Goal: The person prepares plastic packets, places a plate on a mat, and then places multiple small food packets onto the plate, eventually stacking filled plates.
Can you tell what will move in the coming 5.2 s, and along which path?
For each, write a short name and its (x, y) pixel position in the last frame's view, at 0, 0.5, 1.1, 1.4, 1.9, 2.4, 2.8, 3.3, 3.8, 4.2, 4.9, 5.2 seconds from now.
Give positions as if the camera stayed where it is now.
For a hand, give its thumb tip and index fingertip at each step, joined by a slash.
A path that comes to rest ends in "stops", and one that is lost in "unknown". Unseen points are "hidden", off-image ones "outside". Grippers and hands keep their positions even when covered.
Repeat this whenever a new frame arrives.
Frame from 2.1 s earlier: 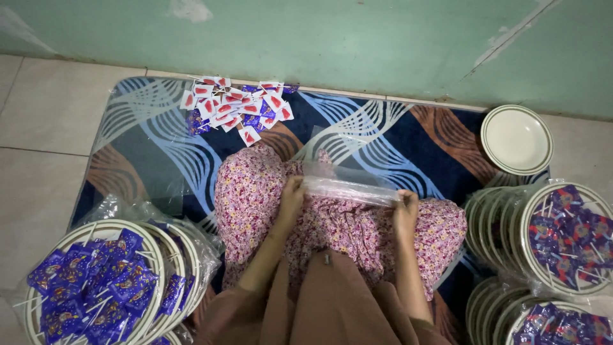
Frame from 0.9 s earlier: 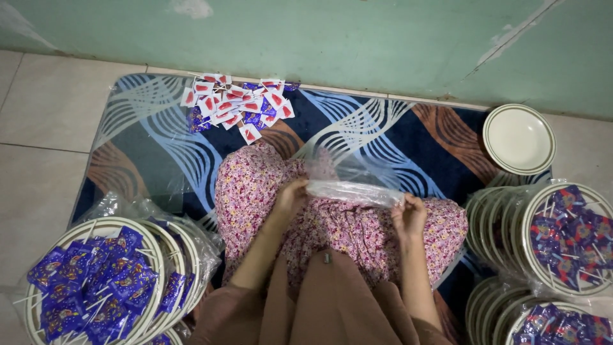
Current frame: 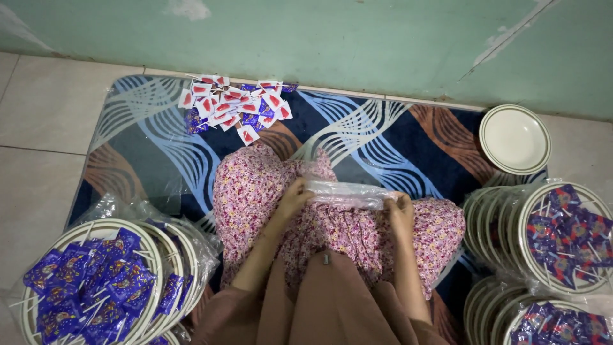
clear plastic bag: (349, 192) (350, 177) (349, 174) (352, 185) (348, 197) (350, 192) (346, 187) (352, 172) (350, 193) (342, 190) (342, 142) (332, 140)
left hand: (316, 194)/(311, 185) (302, 187)/(297, 174) (309, 186)/(304, 173) (310, 193)/(312, 192) (305, 182)/(313, 185) (312, 191)/(312, 183) (315, 187)/(309, 180) (304, 180)/(302, 171) (311, 196)/(313, 188) (296, 179)/(300, 172) (301, 154)/(307, 143) (302, 161)/(307, 152)
right hand: (382, 200)/(387, 194) (394, 198)/(404, 188) (391, 202)/(396, 192) (399, 202)/(400, 193) (396, 200)/(395, 197) (399, 205)/(396, 199) (374, 209)/(385, 193) (399, 200)/(406, 193) (388, 198)/(392, 191) (375, 209)/(371, 209) (430, 157)/(429, 151) (473, 166)/(471, 163)

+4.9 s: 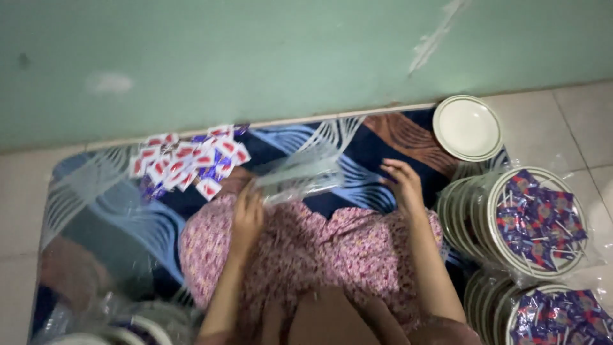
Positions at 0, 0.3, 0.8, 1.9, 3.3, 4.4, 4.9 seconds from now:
clear plastic bag: (299, 178) (290, 176) (287, 166) (306, 184) (307, 195) (307, 191) (315, 197)
cream plate with green rim: (467, 127) (467, 127) (472, 130) (329, 242) (310, 228) (309, 217) (315, 212)
left hand: (260, 200)/(263, 189) (265, 205)/(268, 194) (261, 201)/(261, 188) (280, 211)/(278, 195) (259, 211)/(268, 205) (256, 202)/(256, 195) (262, 202)/(270, 202)
right hand: (389, 171)/(388, 164) (437, 161)/(435, 159) (455, 150)/(456, 150) (347, 214)/(354, 189) (348, 208)/(350, 205) (350, 200)/(352, 195) (357, 202)/(362, 200)

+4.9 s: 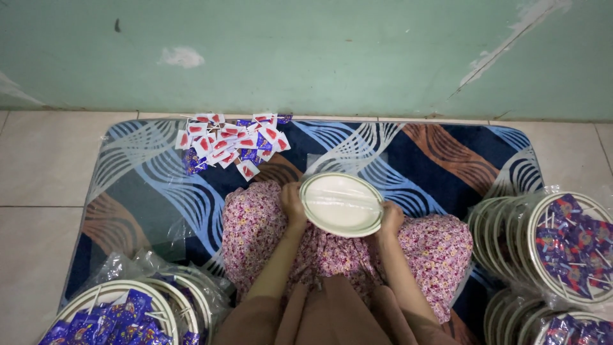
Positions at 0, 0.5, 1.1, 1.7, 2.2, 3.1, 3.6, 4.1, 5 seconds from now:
clear plastic bag: (343, 190) (340, 175) (344, 172) (349, 173) stops
cream plate with green rim: (342, 204) (342, 180) stops
pile of purple and white lollipop packets: (232, 142) (232, 142) (232, 142) (223, 136) (215, 130) (233, 139) (242, 148) (240, 153) (244, 155)
left hand: (297, 185)/(303, 185) (332, 171)/(320, 167) (324, 192)/(321, 181) (222, 126)/(207, 115) (222, 119)/(195, 116) (247, 133)/(230, 128) (237, 126)/(231, 107) (251, 137)/(250, 134) (249, 136)/(245, 127)
right hand: (382, 201)/(387, 200) (374, 190)/(376, 181) (370, 198)/(377, 195) (293, 142)/(292, 126) (252, 138)/(246, 119) (262, 155)/(256, 136) (272, 160)/(266, 144) (280, 163)/(275, 150) (289, 140)/(294, 132)

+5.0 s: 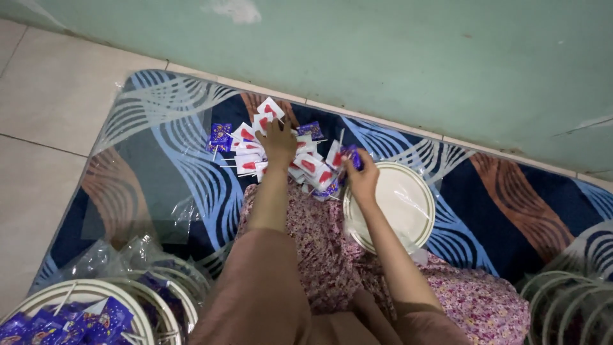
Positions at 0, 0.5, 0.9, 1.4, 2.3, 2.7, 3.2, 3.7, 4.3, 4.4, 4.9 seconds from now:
clear plastic bag: (397, 201) (397, 201) (397, 201) (394, 210) (386, 196) (383, 195) (383, 193) (384, 194) stops
bunch of purple lollipop packets: (349, 157) (373, 177) (348, 176) (434, 240) (407, 255) (398, 258) (385, 223) (400, 204) stops
left hand: (292, 134)/(289, 122) (369, 182)/(357, 154) (315, 178)/(311, 169) (382, 276)/(391, 278) (393, 265)/(405, 255) (384, 257)/(385, 243) (379, 252)/(383, 239) (379, 251)/(386, 247) (319, 213)/(328, 183) (321, 196)/(322, 185) (320, 191)/(326, 185)
right hand: (342, 156)/(351, 148) (386, 165)/(392, 163) (369, 171)/(373, 166) (457, 240)/(462, 244) (409, 258)/(426, 262) (409, 264)/(413, 254) (382, 259)/(384, 252) (387, 256)/(394, 244) (388, 259)/(396, 241) stops

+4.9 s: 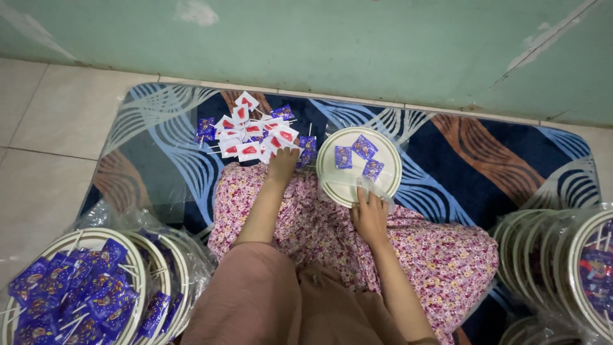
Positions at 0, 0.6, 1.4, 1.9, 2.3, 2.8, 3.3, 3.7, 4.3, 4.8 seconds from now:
purple lollipop packet: hidden hidden (290, 132) (281, 127) (346, 201) (353, 203) (365, 174) stops
bunch of purple lollipop packets: hidden hidden hidden hidden hidden hidden (289, 151) (290, 145) (292, 147) (278, 140)
left hand: (290, 159)/(294, 152) (295, 148)/(295, 146) (282, 136)/(279, 134) (268, 134)/(267, 131) (338, 201)/(339, 194) (293, 162)/(295, 152) (291, 167)/(294, 155) (298, 162)/(297, 144) (300, 166)/(297, 146) (288, 153)/(285, 137)
right hand: (351, 205)/(356, 185) (351, 207)/(356, 186) (355, 207)/(357, 187) (354, 203)/(357, 186) (370, 199)/(367, 186) (363, 201)/(360, 200) (342, 200)/(356, 194) stops

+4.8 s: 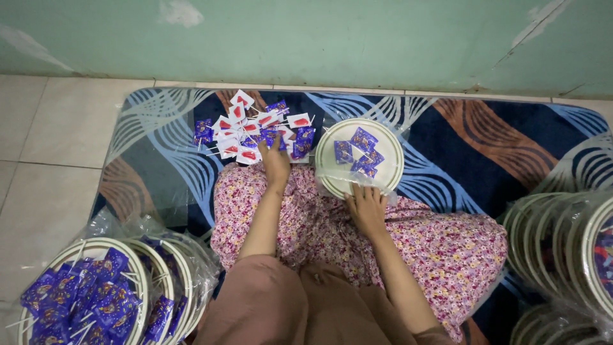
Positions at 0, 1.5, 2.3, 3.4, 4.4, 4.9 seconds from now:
bunch of purple lollipop packets: (272, 139) (350, 179) (364, 162) hidden hidden hidden
pair of purple lollipop packets: (303, 142) (303, 142) (303, 142) (302, 136) (340, 200) (349, 197)
left hand: (283, 151)/(279, 134) (344, 191)/(344, 178) (349, 191)/(350, 180) (305, 148)/(295, 128) (348, 205)/(342, 197) (334, 198)/(334, 186)
right hand: (344, 196)/(353, 184) (344, 197)/(348, 184) (349, 192)/(354, 180) (350, 196)/(352, 187) (357, 198)/(351, 191) (358, 197)/(367, 194)

